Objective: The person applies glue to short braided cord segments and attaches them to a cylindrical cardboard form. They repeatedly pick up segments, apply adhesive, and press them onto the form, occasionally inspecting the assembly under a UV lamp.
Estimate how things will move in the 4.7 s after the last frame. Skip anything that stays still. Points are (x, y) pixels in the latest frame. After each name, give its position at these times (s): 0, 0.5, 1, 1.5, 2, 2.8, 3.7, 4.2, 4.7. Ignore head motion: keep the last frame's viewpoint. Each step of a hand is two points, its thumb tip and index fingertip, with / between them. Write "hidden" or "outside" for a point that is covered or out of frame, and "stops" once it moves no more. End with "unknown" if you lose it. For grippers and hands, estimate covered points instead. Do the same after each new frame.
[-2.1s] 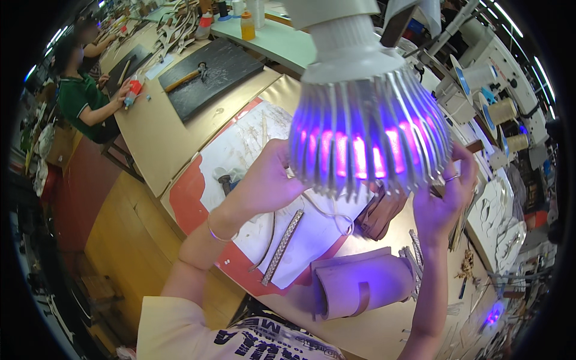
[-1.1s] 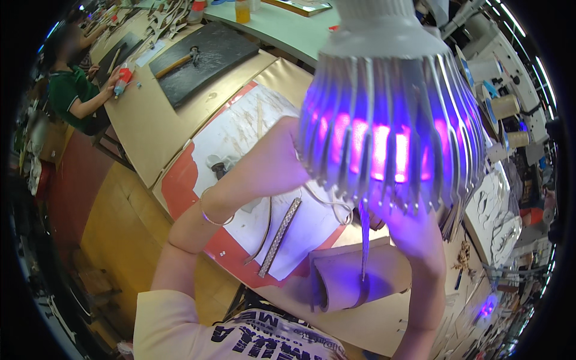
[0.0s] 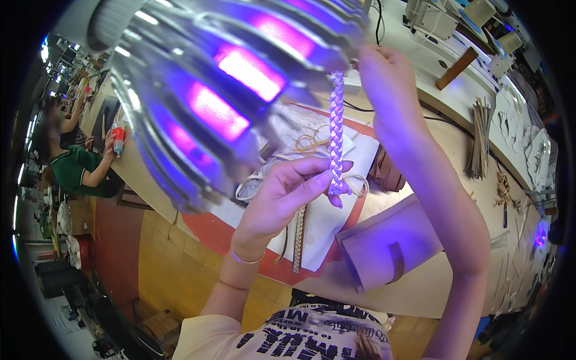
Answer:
silver braided cord segment: (337, 130) (349, 134) (362, 137) (375, 141) (387, 155) (458, 313) (470, 298) stops
silver braided cord segment: hidden hidden hidden (474, 277) (474, 277) (474, 277) (468, 274) (490, 258) (375, 200)
left hand: (328, 177)/(345, 165) (301, 161)/(323, 155) (299, 168)/(317, 160) (284, 151)/(300, 147) (282, 150)/(292, 143) (355, 230)/(366, 216) (343, 224)/(352, 210) (344, 232)/(352, 220) (320, 248)/(343, 223)
right hand: (349, 37)/(343, 62) (381, 25)/(367, 30) (449, 122)/(435, 115) (448, 134)/(432, 125) (439, 169)/(429, 150) (475, 301)/(472, 296) (464, 278)/(465, 271) (488, 265)/(495, 259) (392, 201)/(386, 176)

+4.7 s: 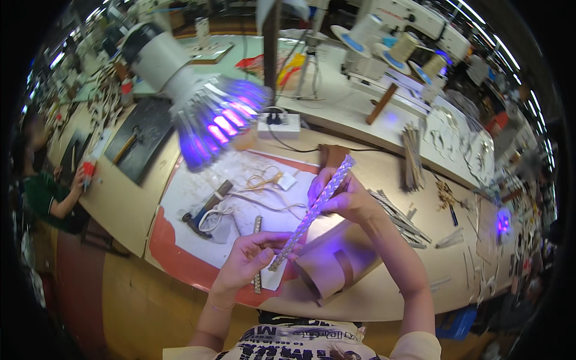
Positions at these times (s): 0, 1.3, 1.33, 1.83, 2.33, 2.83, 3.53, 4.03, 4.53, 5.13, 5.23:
silver braided cord segment: (312, 212) (320, 201) (320, 197) (322, 196) (300, 200) (312, 194) (264, 204) (265, 207) (287, 195) (375, 281) (371, 287)
left hand: (273, 251)/(290, 235) (278, 233)/(270, 210) (278, 232)/(269, 209) (269, 228)/(262, 207) (251, 228)/(242, 210) (265, 227)/(255, 210) (212, 233)/(203, 227) (212, 235)/(205, 229) (244, 242)/(235, 237) (336, 264)/(341, 245) (340, 266)/(342, 248)
right hand: (323, 208)/(316, 191) (360, 179)/(355, 169) (360, 179)/(356, 168) (354, 185)/(351, 172) (327, 193)/(327, 181) (338, 187)/(335, 173) (280, 202)/(276, 185) (278, 206)/(275, 191) (301, 174)/(286, 170) (373, 271)/(371, 266) (371, 274)/(368, 269)

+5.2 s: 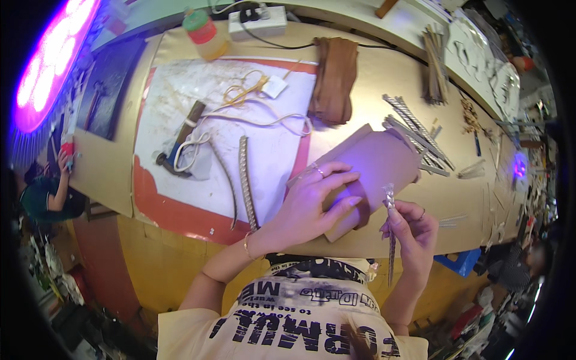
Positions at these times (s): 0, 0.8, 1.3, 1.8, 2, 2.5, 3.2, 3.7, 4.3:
silver braided cord segment: (392, 234) (390, 214) (385, 215) (391, 210) (396, 200) (397, 205) (401, 211) (407, 225) (382, 221)
left hand: (352, 200)/(354, 176) (254, 160)/(241, 151) (300, 196)/(298, 175) (342, 248)/(355, 208) (349, 247)/(360, 208) (352, 241)/(350, 193) (359, 238)/(356, 194) (357, 242)/(361, 205) (348, 250)/(354, 208)
right hand: (392, 215)/(389, 206) (393, 190)/(387, 181) (386, 189)/(380, 182) (393, 187)/(390, 177) (399, 177)/(393, 170) (392, 193)/(391, 184) (399, 193)/(398, 179) (403, 209)/(397, 202) (370, 207)/(368, 201)

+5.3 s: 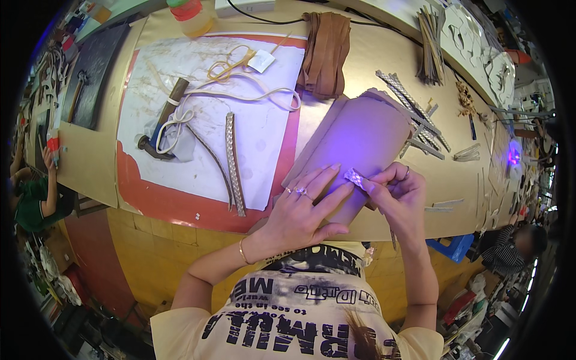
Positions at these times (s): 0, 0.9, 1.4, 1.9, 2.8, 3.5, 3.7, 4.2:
silver braided cord segment: (378, 202) (376, 200) (376, 200) (375, 200) (376, 198) (373, 189) stops
braided strip with brown leather backing: (233, 165) (233, 165) (233, 165) (233, 165) (233, 165) (249, 186) (265, 171) (262, 187)

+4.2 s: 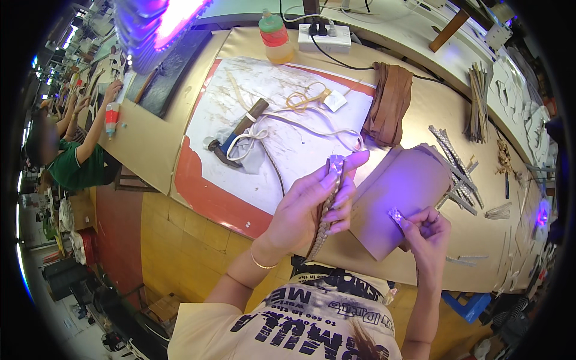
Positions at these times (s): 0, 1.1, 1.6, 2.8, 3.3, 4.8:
silver braided cord segment: (407, 230) (408, 228) (408, 229) (412, 240) (410, 235) (440, 264)
braided strip with brown leather backing: (328, 209) (330, 196) (331, 197) (329, 205) (329, 205) (304, 188)
brown leather strip: (404, 245) (404, 243) (404, 244) (405, 239) (403, 235) (432, 246)
left hand: (330, 171)/(361, 155) (327, 169)/(354, 184) (327, 171)/(353, 186) (380, 230)/(387, 211) (390, 227)/(395, 221) (314, 171)/(308, 162)
right hand: (403, 223)/(409, 226) (405, 222)/(410, 226) (404, 222)/(410, 226) (406, 230)/(413, 228) (403, 231)/(410, 221) (462, 231)/(457, 227)

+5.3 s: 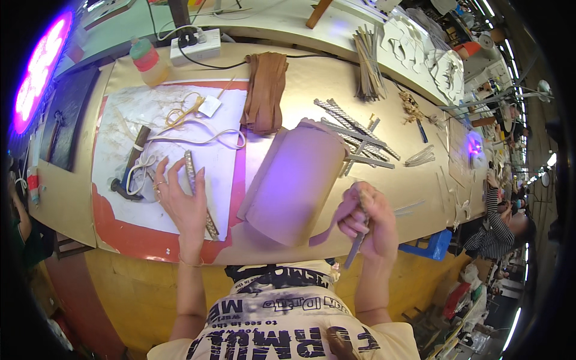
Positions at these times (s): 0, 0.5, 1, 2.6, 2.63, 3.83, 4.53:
silver braided cord segment: (362, 229) (338, 219) (362, 227) (372, 225) (374, 224) (317, 198) (314, 200)
brown leather strip: (337, 218) (325, 213) (346, 225) (336, 217) (336, 217) (310, 203) (310, 204)
left hand: (196, 170)/(184, 160) (312, 219)/(314, 206) (334, 226)/(332, 215) (310, 249)/(309, 204) (311, 250)/(310, 205) (317, 249)/(296, 203) (317, 249)/(295, 202)
right hand: (370, 196)/(353, 192) (338, 210)/(334, 202) (361, 220)/(360, 204) (347, 240)/(352, 225) (352, 236)/(358, 223) (313, 192)/(327, 177) (310, 194)/(326, 178)

